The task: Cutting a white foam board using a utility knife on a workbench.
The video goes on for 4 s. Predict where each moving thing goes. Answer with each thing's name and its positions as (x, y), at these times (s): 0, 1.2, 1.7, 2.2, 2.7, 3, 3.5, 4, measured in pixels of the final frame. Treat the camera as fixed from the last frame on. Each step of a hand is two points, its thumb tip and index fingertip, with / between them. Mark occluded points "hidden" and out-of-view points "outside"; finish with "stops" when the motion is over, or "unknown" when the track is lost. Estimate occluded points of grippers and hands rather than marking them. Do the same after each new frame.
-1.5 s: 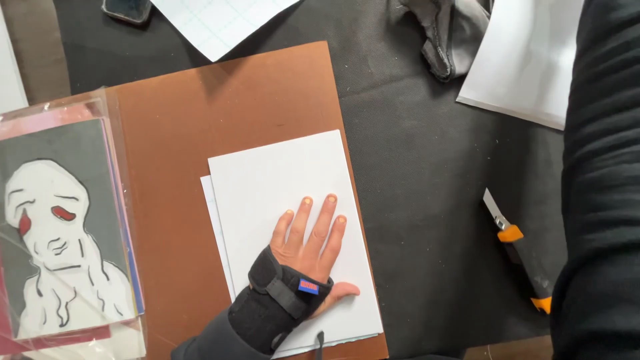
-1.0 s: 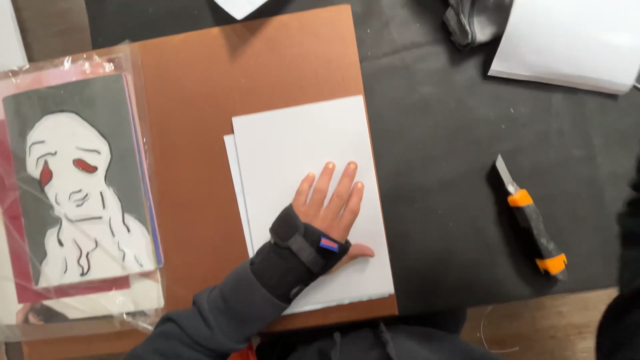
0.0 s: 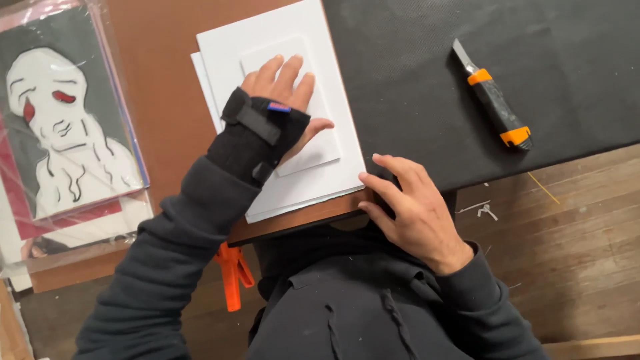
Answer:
orange and black utility knife: (493, 102) (359, 31) (344, 27) (339, 21) (344, 31) (348, 46) (354, 60) (360, 84)
small white foam rectangle: (290, 106) (293, 81) stops
left hand: (330, 128)/(308, 75) (336, 142)/(310, 71) (337, 143)/(311, 72) (337, 145)/(312, 72) (338, 144)/(312, 70) (337, 142)/(312, 69) stops
right hand: (368, 201)/(367, 173) (365, 65)/(372, 25) (350, 58)/(356, 19) (349, 57)/(352, 18) (351, 65)/(357, 27) (355, 84)/(361, 43) (362, 100)/(366, 59) (369, 126)/(370, 83)

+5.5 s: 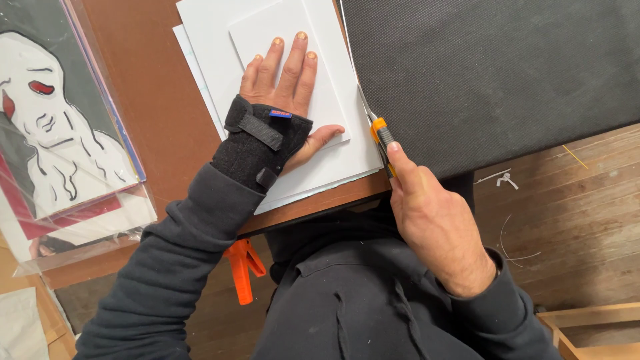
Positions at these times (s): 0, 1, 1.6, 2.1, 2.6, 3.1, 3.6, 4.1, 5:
orange and black utility knife: (387, 152) (400, 190) (406, 207) (412, 222) (529, 148) (551, 86) stops
large white foam board: (280, 88) (280, 88) (280, 88) (280, 88) (280, 88) (280, 88) (280, 88) (280, 88) (296, 119)
small white foam rectangle: (289, 78) (289, 78) (289, 78) (289, 78) (289, 78) (289, 78) (289, 78) (289, 78) (304, 113)
thin white foam strip: (347, 40) (347, 40) (347, 40) (347, 40) (347, 40) (343, 82) hidden hidden hidden
left hand: (341, 130)/(306, 53) (338, 130)/(304, 53) (340, 128)/(305, 52) (340, 127)/(306, 50) (340, 128)/(305, 51) (337, 127)/(302, 51) (339, 128)/(300, 50) (276, 94)/(225, 25) (287, 39)/(262, 21)
right hand: (393, 188)/(395, 144) (405, 230)/(408, 185) (410, 248)/(412, 203) (418, 264)/(419, 219) (509, 185)/(542, 150) (394, 140)/(403, 136) outside/(639, 122) outside (368, 230)/(355, 219)

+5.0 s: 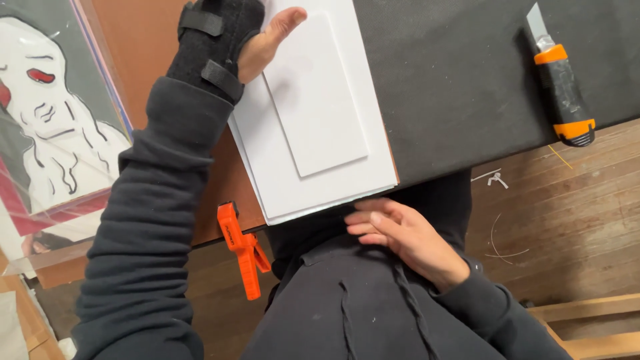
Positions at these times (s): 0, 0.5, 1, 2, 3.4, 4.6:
large white foam board: (305, 100) (318, 118) (294, 58) (215, 59) (226, 56) (235, 56)
small white foam rectangle: (312, 95) (327, 117) (294, 45) (221, 57) (232, 50) (242, 50)
thin white sheet with grid backing: hidden hidden (355, 148) outside outside hidden
left hand: (297, 19)/(271, 1) (304, 20)/(272, 21) (197, 32)/(181, 24) (191, 157)/(129, 112) (127, 40)/(123, 7) (111, 48)/(120, 19)
right hand: (371, 217)/(357, 207) (385, 197)/(370, 186) (397, 37)/(389, 11) (349, 100)/(351, 58) (290, 140)/(251, 58) (305, 123)/(314, 57)

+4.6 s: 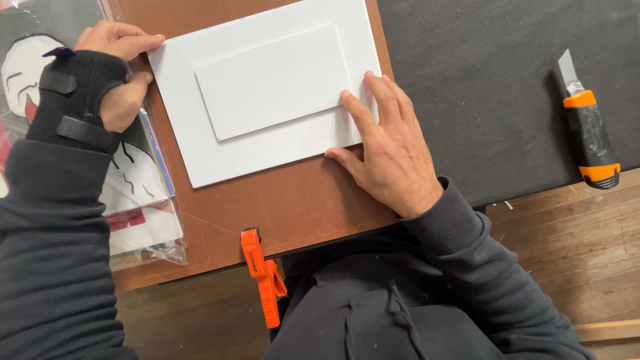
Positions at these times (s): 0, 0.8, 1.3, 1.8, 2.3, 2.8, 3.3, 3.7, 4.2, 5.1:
orange and black utility knife: (587, 127) (587, 127) (587, 127) (587, 127) (587, 127) (587, 127) (598, 102) (453, 141) (447, 145) (475, 87)
large white foam board: (268, 90) (264, 86) (268, 75) stops
small white foam rectangle: (273, 82) (268, 80) (264, 77) (269, 70) (294, 67) (291, 70) (297, 72) stops
left hand: (143, 72)/(154, 45) (140, 72)/(152, 35) (199, 91)/(181, 42) (285, 116)/(281, 51) (314, 108)/(313, 55) (345, 99)/(340, 59) (351, 99)/(346, 43) (357, 97)/(354, 42) stops
right hand: (329, 154)/(344, 94) (332, 153)/(347, 98) (364, 155)/(384, 98) (369, 152)/(374, 114) (369, 150)/(372, 115) (382, 150)/(394, 107) (580, 132)/(601, 122) (448, 118)/(478, 102) (431, 157)/(455, 118) (477, 94)/(465, 98)

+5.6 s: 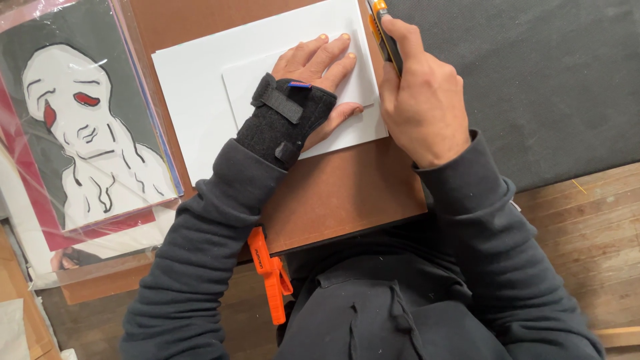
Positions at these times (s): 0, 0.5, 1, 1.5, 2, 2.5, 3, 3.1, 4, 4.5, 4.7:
orange and black utility knife: (386, 38) (375, 39) (375, 37) (376, 41) (380, 49) (389, 74) (397, 102) (399, 109) (408, 150) (414, 172) (414, 179)
right hand: (390, 64)/(393, 20) (377, 64)/(378, 20) (377, 65)/(378, 22) (382, 73)/(379, 29) (385, 79)/(382, 37) (392, 102)/(388, 59) (395, 126)/(395, 86) (393, 129)/(397, 92) (401, 169)/(406, 134) (409, 194)/(413, 158) (412, 203)/(414, 165)

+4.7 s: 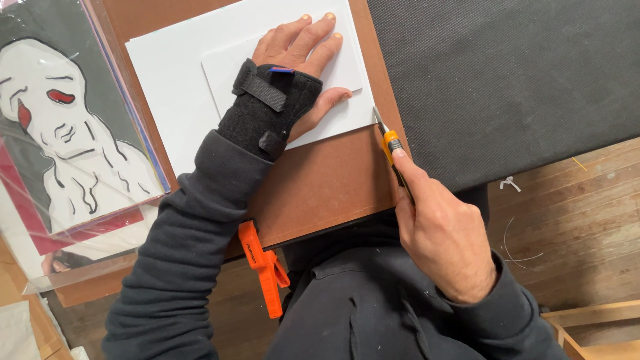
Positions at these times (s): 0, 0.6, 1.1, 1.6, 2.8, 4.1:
orange and black utility knife: (398, 164) (398, 173) (415, 147) (368, 31) (365, 39) (390, 125)
right hand: (401, 189)/(400, 150) (403, 203)/(399, 160) (414, 172)/(414, 129) (370, 58)/(370, 11) (369, 67)/(368, 20) (390, 149)/(390, 109)

